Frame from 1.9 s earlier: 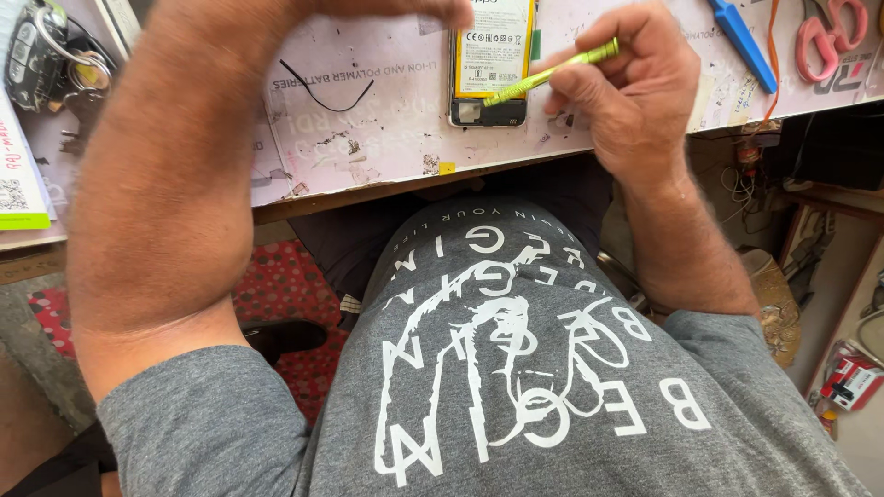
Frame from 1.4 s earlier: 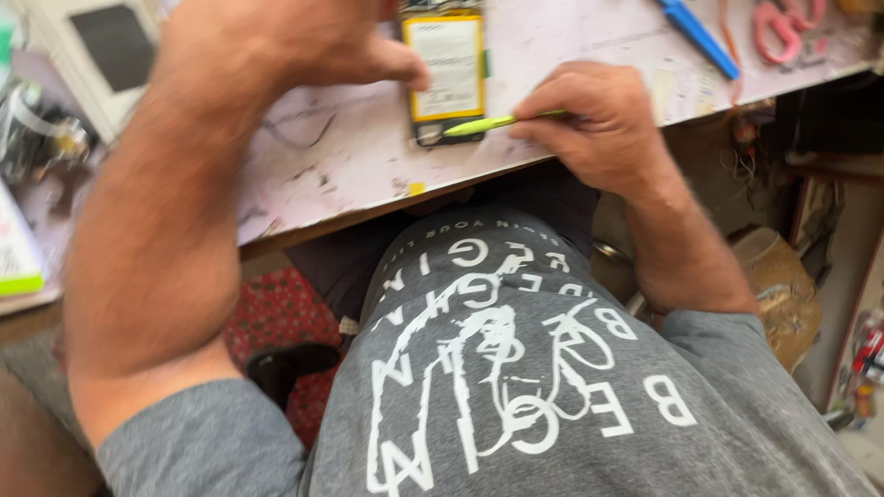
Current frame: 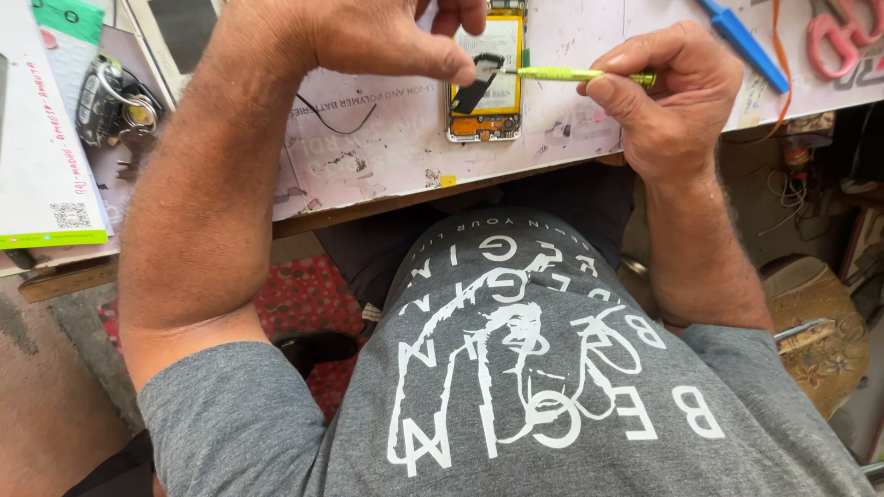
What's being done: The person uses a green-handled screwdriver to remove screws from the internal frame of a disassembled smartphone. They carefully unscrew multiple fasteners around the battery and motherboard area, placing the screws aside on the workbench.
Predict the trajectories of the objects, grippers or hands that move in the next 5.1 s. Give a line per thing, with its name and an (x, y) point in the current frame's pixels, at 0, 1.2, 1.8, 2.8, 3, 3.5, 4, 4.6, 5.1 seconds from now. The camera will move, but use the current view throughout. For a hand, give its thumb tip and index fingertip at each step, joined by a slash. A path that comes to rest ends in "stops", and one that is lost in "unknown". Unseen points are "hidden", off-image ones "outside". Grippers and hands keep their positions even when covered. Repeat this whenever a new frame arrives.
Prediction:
green-handled screwdriver: (573, 75) (547, 32) (570, 16) (570, 18) (568, 19) outside (556, 20) (556, 16) outside
right hand: (599, 82)/(621, 67) (586, 25)/(593, 20) (605, 12)/(615, 7) (614, 10)/(618, 7) (610, 20)/(621, 22) (604, 17)/(620, 12) (598, 23)/(610, 11) (588, 26)/(600, 25) (594, 17)/(601, 30)

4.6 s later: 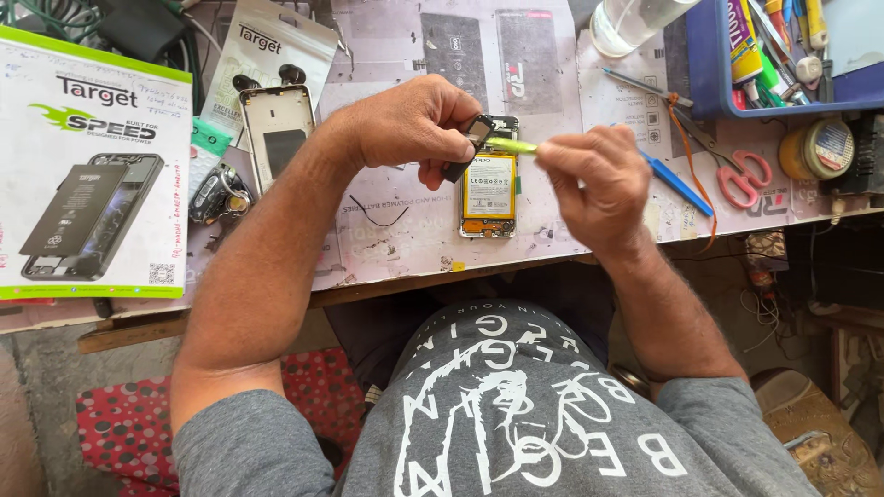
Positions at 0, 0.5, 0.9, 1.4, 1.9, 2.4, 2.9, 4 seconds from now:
green-handled screwdriver: (519, 146) (529, 135) (532, 136) (535, 142) (523, 137) (656, 113) (550, 125) (551, 142)
small black phone speaker module: (468, 146) (469, 144) (468, 143) (464, 137) (466, 124) (475, 106) (500, 124) (506, 115)
left hand: (465, 151)/(473, 157) (464, 150)/(475, 152) (465, 150)/(473, 152) (459, 145)/(465, 149) (462, 145)/(466, 140) (471, 132)/(479, 125) (489, 128)/(477, 127) (498, 121)/(499, 106)
right hand: (541, 152)/(549, 151) (544, 146)/(549, 154) (542, 149)/(549, 152) (543, 150)/(550, 151) (541, 144)/(551, 145) (627, 134)/(642, 115) (500, 151)/(513, 117) (492, 128)/(507, 119)

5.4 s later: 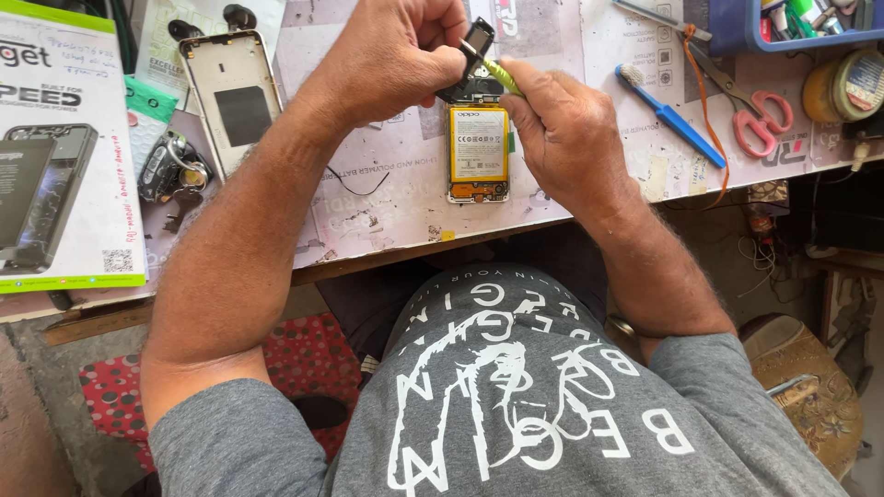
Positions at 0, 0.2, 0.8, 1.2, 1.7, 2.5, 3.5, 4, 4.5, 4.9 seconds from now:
green-handled screwdriver: (503, 76) (507, 76) (507, 74) (512, 77) (509, 75) (517, 65) (506, 74) stops
right hand: (502, 98)/(506, 59) (506, 97)/(510, 61) (507, 99)/(513, 71) (513, 98)/(517, 71) (512, 95)/(516, 68) (513, 82)/(524, 61) (509, 85)/(520, 66) (509, 83)/(521, 74) stops

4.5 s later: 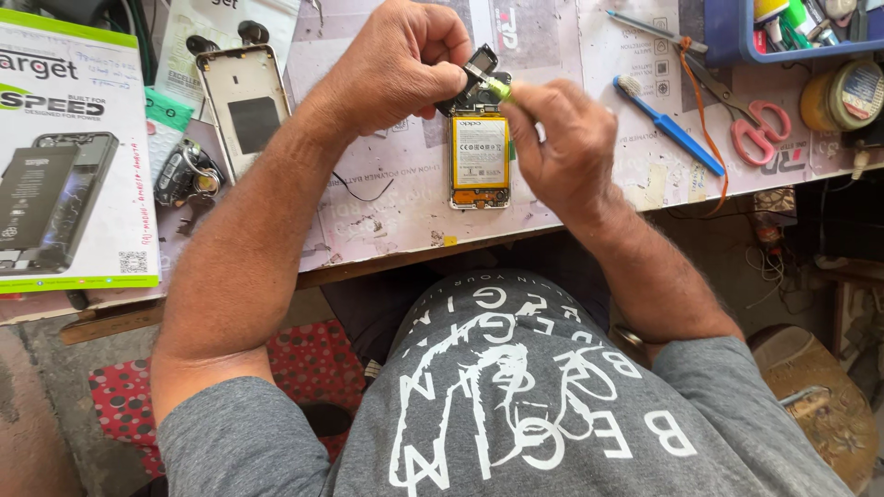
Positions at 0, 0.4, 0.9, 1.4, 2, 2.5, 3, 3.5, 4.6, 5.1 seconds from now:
green-handled screwdriver: (500, 88) (502, 86) (499, 88) (503, 87) (498, 90) (500, 86) (568, 61) (575, 73) (504, 144) (512, 174)
small black phone speaker module: (471, 75) (470, 75) (471, 74) (473, 77) (469, 76) (469, 72) (494, 65) (512, 69) (453, 169) (463, 185)
left hand: (457, 76)/(461, 73) (459, 77)/(460, 74) (457, 76)/(459, 75) (456, 78)/(461, 78) (454, 76)/(458, 75) (451, 76)/(457, 73) (470, 71)/(472, 68) (476, 44)/(486, 46) (456, 161)/(453, 161) (445, 155)/(426, 148)
right hand: (507, 94)/(517, 86) (505, 92)/(515, 87) (508, 95)/(518, 87) (508, 92)/(519, 86) (505, 96)/(514, 92) (507, 96)/(504, 113) (542, 79)/(547, 68) (510, 92)/(530, 77) (478, 167)/(481, 139) (486, 194)/(490, 168)

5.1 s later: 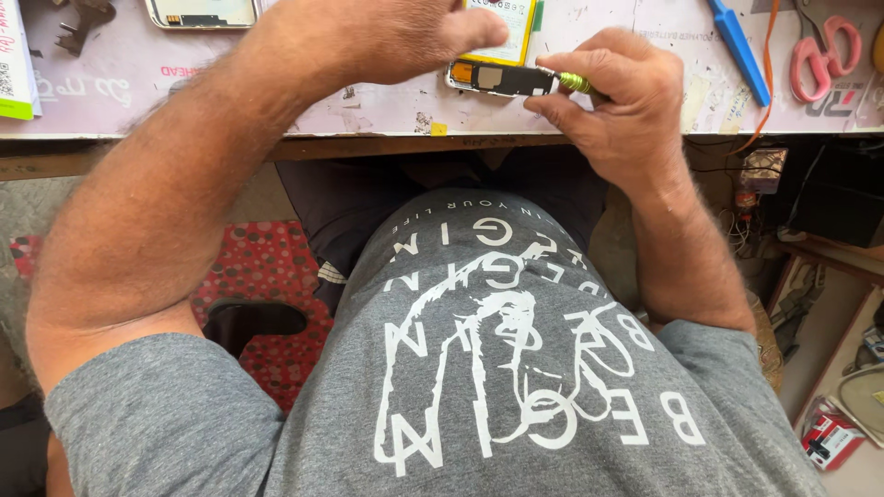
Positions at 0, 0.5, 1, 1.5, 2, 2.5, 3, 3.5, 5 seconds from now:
green-handled screwdriver: (572, 81) (553, 97) (546, 92) (554, 79) (556, 62) outside outside outside outside
small black phone speaker module: (511, 80) (498, 87) (498, 81) (500, 82) (495, 87) (516, 101) stops
left hand: (491, 34)/(464, 20) (449, 67)/(454, 52) (450, 73)/(459, 59) (485, 80)/(463, 58) (485, 83)/(463, 51) outside outside outside outside
right hand: (529, 102)/(547, 66) (515, 115)/(536, 79) (522, 112)/(535, 69) (526, 86)/(537, 64) (522, 85)/(558, 82) outside outside outside outside

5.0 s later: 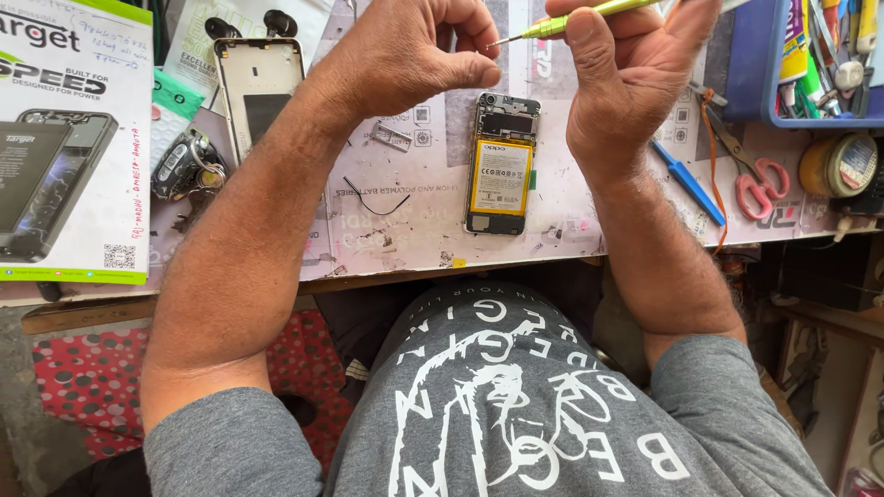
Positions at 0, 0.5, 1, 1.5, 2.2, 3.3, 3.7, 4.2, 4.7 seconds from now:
green-handled screwdriver: (573, 21) (575, 26) (575, 27) (573, 29) (572, 31) (592, 37) (592, 38) (623, 104) (598, 89)
left hand: (501, 80)/(491, 67) (499, 70)/(486, 65) (500, 74)/(491, 60) (501, 75)/(493, 53) (502, 68)/(490, 59) (502, 74)/(484, 69) (499, 86)/(485, 58) (477, 122)/(471, 107) (472, 141)/(499, 111)
right hand: (577, 23)/outside (577, 27)/outside (585, 26)/outside (586, 25)/outside (578, 32)/outside (567, 47)/outside (566, 45)/outside (594, 113)/(689, 64) (567, 98)/(645, 46)

